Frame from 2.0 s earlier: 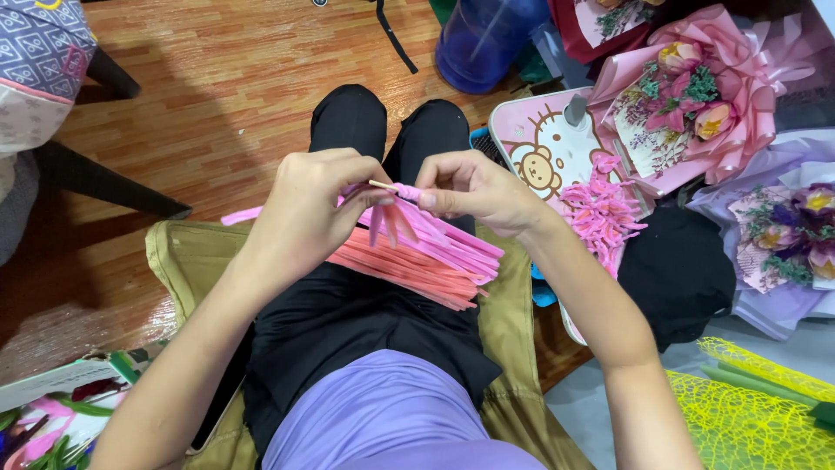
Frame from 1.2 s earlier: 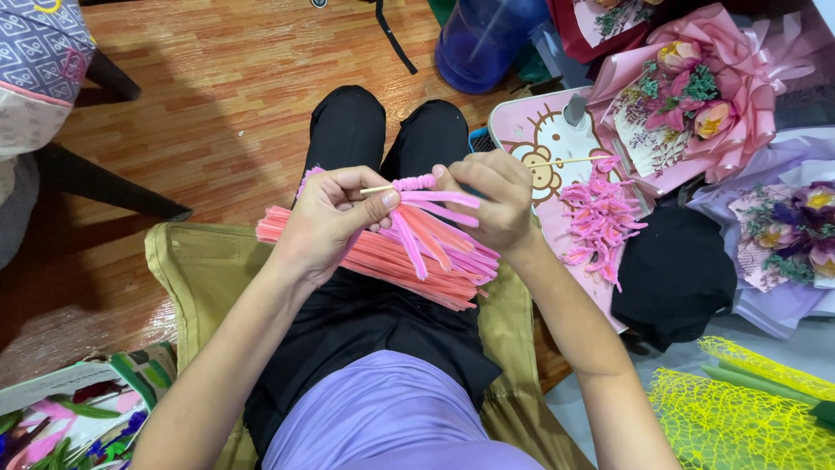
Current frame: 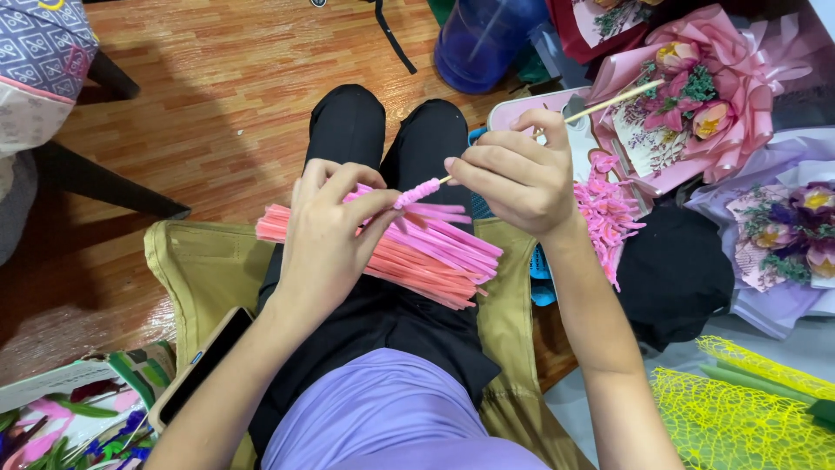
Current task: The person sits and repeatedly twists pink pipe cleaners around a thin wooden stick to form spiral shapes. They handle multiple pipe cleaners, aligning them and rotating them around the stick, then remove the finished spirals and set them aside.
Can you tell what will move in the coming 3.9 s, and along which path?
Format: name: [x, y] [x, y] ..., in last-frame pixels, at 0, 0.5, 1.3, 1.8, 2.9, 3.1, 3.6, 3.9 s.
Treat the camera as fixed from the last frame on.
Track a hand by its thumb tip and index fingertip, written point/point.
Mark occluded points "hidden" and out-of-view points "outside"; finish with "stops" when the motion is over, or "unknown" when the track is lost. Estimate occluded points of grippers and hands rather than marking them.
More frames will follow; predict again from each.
thin wooden stick: [535, 137] [567, 89] [484, 114] [450, 121] [423, 237] [427, 203] [462, 156] [430, 213]
fan of pink and coral pipe cleaners: [411, 215] [420, 208] [255, 106] [262, 116] [341, 118] [341, 118] [400, 186] [358, 117]
left hand: [392, 203]/[397, 200] [413, 200]/[416, 212] [253, 132]/[258, 128] [264, 151]/[268, 156] [315, 110]/[316, 124] [344, 130]/[348, 132] [375, 181]/[396, 188] [364, 111]/[374, 108]
right hand: [454, 161]/[451, 168] [479, 115]/[480, 153] [485, 151]/[484, 108] [451, 147]/[436, 119] [384, 257]/[375, 242] [412, 209]/[397, 203] [414, 142]/[416, 144] [424, 224]/[415, 225]

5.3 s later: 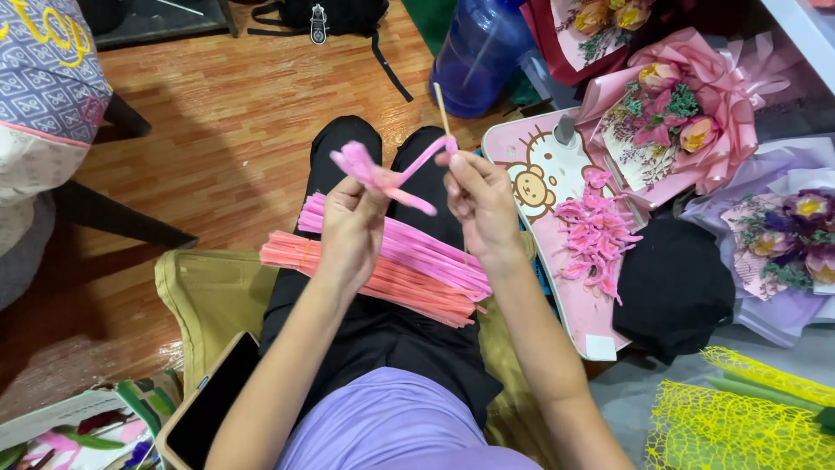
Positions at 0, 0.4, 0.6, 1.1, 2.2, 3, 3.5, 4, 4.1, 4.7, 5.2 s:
thin wooden stick: [449, 136] [435, 218] [440, 152] [450, 203] [406, 175] [476, 204] [483, 214] [428, 242] [427, 246] [497, 211] [432, 229]
fan of pink and coral pipe cleaners: [381, 178] [387, 153] [373, 169] [373, 149] [336, 143] [384, 151] [394, 177] [416, 210] [416, 221] [385, 194] [396, 202]
left hand: [383, 177]/[390, 185] [378, 155]/[371, 171] [383, 178]/[390, 174] [381, 165]/[387, 175] [347, 169]/[358, 165] [373, 162]/[365, 184] [385, 185]/[377, 201] [395, 199]/[386, 209] [395, 209]/[386, 219] [373, 208]/[366, 231] [377, 210]/[364, 223]
right hand: [454, 159]/[440, 155] [414, 226]/[407, 226] [446, 169]/[432, 166] [431, 203]/[428, 202] [409, 182]/[402, 176] [423, 192]/[412, 191] [429, 219]/[411, 209] [401, 223]/[391, 242] [397, 243]/[392, 263] [423, 223]/[410, 215] [406, 224]/[393, 237]

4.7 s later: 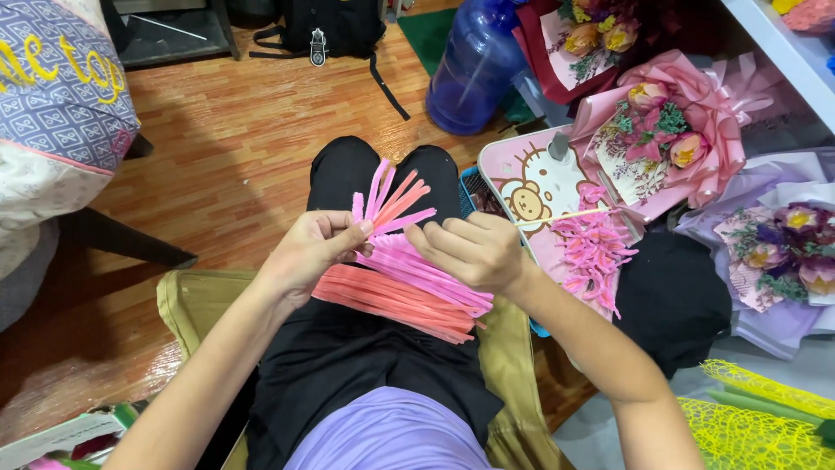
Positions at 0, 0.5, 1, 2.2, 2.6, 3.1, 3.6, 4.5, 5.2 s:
thin wooden stick: [493, 227] [431, 245] [464, 236] [437, 290] [401, 327] stops
fan of pink and coral pipe cleaners: [385, 211] [395, 219] [374, 212] [343, 175] [371, 192] [363, 191] [393, 206] [387, 218] [407, 247]
left hand: [372, 226]/[366, 248] [377, 227]/[364, 241] [368, 227]/[359, 243] [335, 189]/[333, 203] [365, 210]/[364, 222] [354, 203]/[352, 216] [387, 228]/[381, 245] [376, 239]/[367, 238] [386, 250]/[399, 245]
right hand: [422, 239]/[409, 232] [405, 240]/[392, 254] [395, 242]/[392, 241] [394, 298]/[390, 295] [430, 236]/[439, 216] [416, 249]/[419, 250] [512, 163]/[503, 172] [520, 157]/[517, 147] [414, 231]/[415, 223]

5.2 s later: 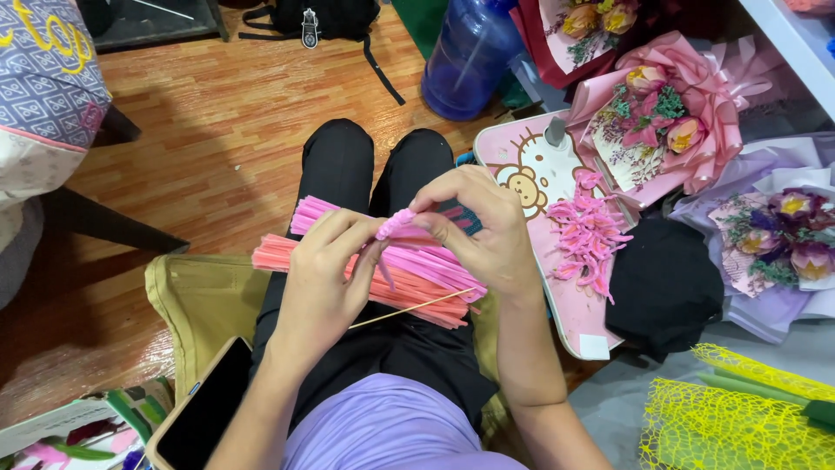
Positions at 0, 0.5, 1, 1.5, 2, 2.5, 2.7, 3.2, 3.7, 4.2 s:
fan of pink and coral pipe cleaners: [402, 232] [399, 254] [422, 248] [412, 242] [389, 220] [379, 196] [390, 202] [415, 238] [419, 251] [447, 237]
left hand: [381, 236]/[394, 231] [387, 240]/[389, 255] [410, 237]/[419, 246] [395, 236]/[400, 248] [363, 208]/[373, 227] [368, 211]/[368, 210] [388, 221]/[387, 224] [413, 264]/[398, 279] [420, 277]/[404, 295] [427, 257]/[419, 267]
right hand: [409, 216]/[410, 207] [415, 235]/[426, 239] [497, 129]/[498, 137] [477, 146]/[473, 148] [486, 154]/[494, 170] [367, 255]/[350, 172] [396, 204]/[324, 163] [385, 250]/[323, 201] [384, 274]/[320, 219] [419, 224]/[352, 233]

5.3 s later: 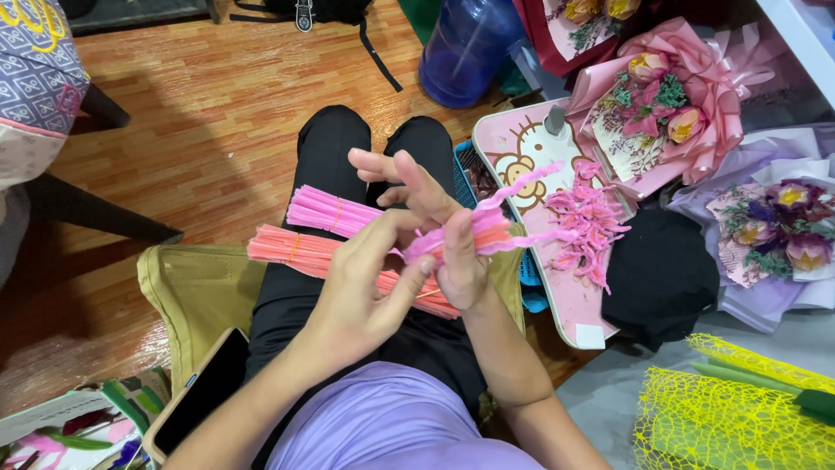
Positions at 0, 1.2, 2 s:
fan of pink and coral pipe cleaners: [467, 235] [409, 212] [452, 239]
left hand: [430, 255]/[430, 223] [405, 227]/[405, 242] [433, 254]/[423, 293]
right hand: [470, 218]/[395, 150] [424, 226]/[440, 202] [432, 248]/[349, 205]

